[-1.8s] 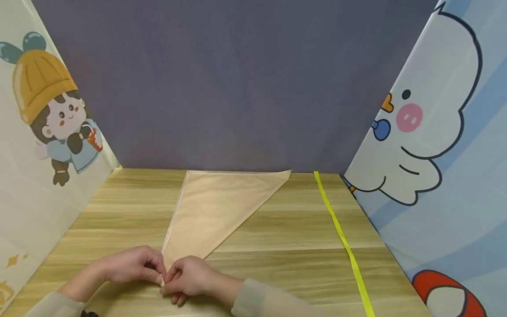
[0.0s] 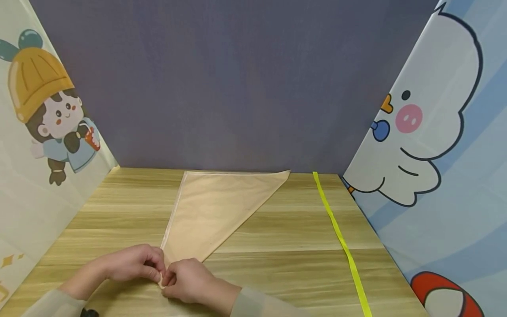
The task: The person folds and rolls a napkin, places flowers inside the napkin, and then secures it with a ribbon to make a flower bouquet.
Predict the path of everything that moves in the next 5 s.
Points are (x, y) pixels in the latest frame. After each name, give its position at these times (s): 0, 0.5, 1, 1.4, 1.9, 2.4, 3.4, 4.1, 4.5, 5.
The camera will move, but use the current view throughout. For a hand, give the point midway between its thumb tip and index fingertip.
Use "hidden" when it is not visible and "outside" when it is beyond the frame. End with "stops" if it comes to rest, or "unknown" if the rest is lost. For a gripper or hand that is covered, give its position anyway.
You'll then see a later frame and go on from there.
left hand: (159, 282) (163, 277) (163, 277) (161, 281) (164, 279) (168, 271) (169, 275) (172, 270) (172, 268) (169, 274)
right hand: (162, 294) (166, 287) (167, 287) (166, 289) (165, 292) (172, 282) (171, 284) (177, 277) (177, 276) (175, 281)

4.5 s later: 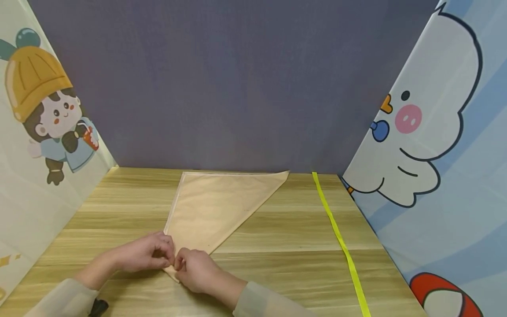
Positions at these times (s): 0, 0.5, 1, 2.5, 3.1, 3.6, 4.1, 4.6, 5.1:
left hand: (170, 268) (167, 274) (173, 266) (172, 266) (177, 258) (178, 258) (176, 254) (174, 261) (177, 255)
right hand: (176, 276) (173, 282) (175, 277) (176, 283) (182, 273) (185, 266) (185, 268) (183, 274) (185, 270)

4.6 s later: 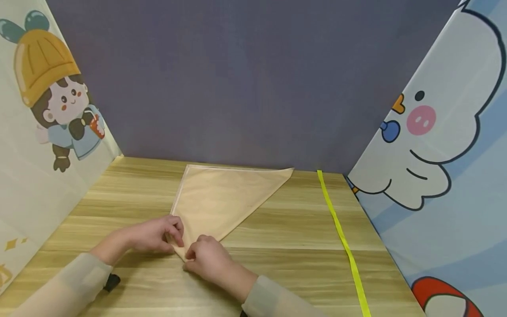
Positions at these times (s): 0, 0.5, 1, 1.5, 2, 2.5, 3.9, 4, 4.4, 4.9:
left hand: (177, 254) (180, 247) (179, 243) (179, 247) (182, 248) (185, 244) (186, 244) (186, 242) (186, 234) (187, 236)
right hand: (186, 267) (188, 262) (188, 259) (187, 264) (188, 264) (191, 257) (194, 255) (195, 253) (199, 248) (197, 255)

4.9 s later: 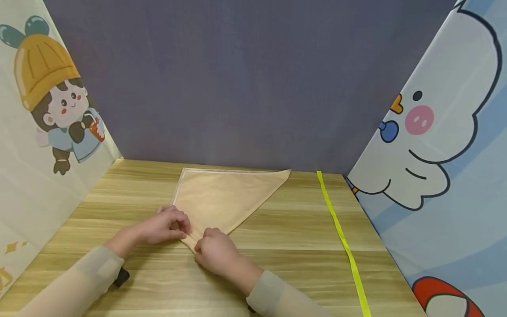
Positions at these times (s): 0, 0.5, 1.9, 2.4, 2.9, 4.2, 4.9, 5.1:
right hand: (197, 257) (198, 254) (201, 247) (200, 250) (201, 247) (208, 248) (210, 255) (210, 256)

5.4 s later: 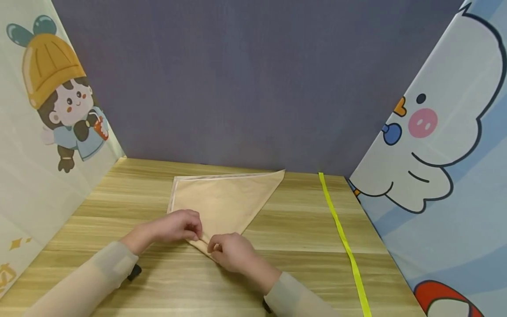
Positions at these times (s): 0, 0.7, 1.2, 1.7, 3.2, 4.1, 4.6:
right hand: (212, 256) (211, 258) (219, 253) (215, 251) (224, 255) (225, 258) (227, 254)

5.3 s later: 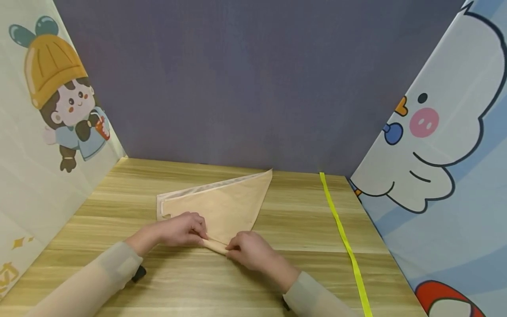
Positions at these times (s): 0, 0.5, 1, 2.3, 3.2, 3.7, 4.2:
right hand: (228, 256) (232, 253) (230, 259) (241, 259) (241, 258) (245, 255) (245, 255)

